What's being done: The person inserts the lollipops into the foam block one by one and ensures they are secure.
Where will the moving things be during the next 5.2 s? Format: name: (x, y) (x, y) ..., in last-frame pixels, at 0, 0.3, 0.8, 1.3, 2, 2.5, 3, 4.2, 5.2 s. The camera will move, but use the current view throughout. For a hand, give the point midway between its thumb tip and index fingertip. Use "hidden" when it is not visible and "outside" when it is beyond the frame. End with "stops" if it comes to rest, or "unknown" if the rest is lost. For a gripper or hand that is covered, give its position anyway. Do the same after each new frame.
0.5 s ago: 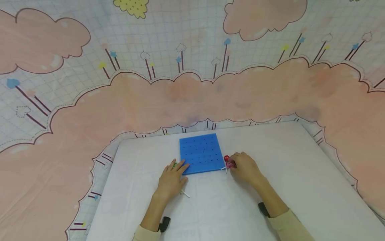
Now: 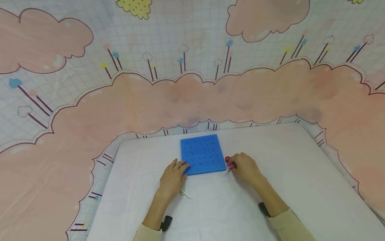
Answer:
pink-red wrapped lollipop: (231, 167) (231, 168) (231, 164) (231, 158) (230, 153) (229, 151) (228, 146) (222, 138) (217, 132)
right hand: (227, 168) (226, 168) (227, 165) (227, 159) (226, 155) (224, 153) (222, 148) (216, 138) (211, 132)

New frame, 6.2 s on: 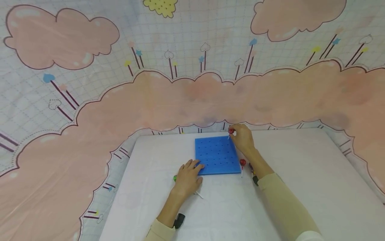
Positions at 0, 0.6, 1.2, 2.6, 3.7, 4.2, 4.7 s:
right hand: (226, 131) (224, 133) (224, 133) (224, 134) (230, 147) (235, 155) (236, 159)

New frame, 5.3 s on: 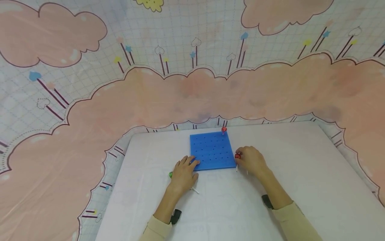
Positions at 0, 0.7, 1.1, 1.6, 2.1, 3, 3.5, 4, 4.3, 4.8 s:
red wrapped lollipop: (238, 157) (238, 158) (236, 157) (235, 151) (234, 148) (230, 144) (229, 142) (225, 140) (224, 138) (221, 134)
right hand: (232, 156) (231, 158) (230, 156) (229, 152) (228, 148) (225, 144) (223, 141) (220, 139) (218, 138) (216, 134)

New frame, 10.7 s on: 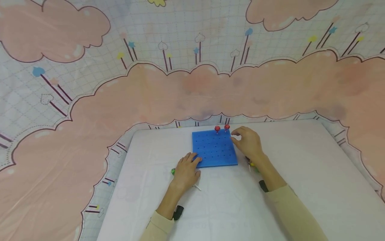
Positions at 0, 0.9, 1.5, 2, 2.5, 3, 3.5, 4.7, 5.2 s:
dark purple wrapped lollipop: (248, 161) (248, 161) (248, 161) (248, 160) (248, 160) (248, 160) (247, 157) (240, 145) (239, 142)
right hand: (228, 137) (235, 149) (241, 154) (242, 157) (242, 156) (242, 156) (241, 154) (234, 144) (233, 141)

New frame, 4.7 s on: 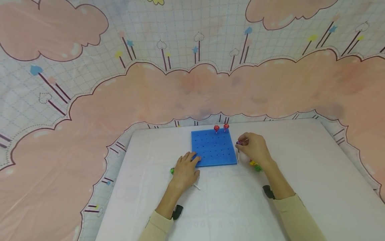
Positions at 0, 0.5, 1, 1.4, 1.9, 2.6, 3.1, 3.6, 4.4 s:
dark purple wrapped lollipop: (239, 145) (238, 141) (237, 140) (235, 138) (233, 137) (231, 133) (230, 132) (228, 131) (227, 131)
right hand: (233, 144) (233, 140) (232, 139) (230, 137) (228, 136) (226, 132) (224, 131) (222, 130) (221, 130)

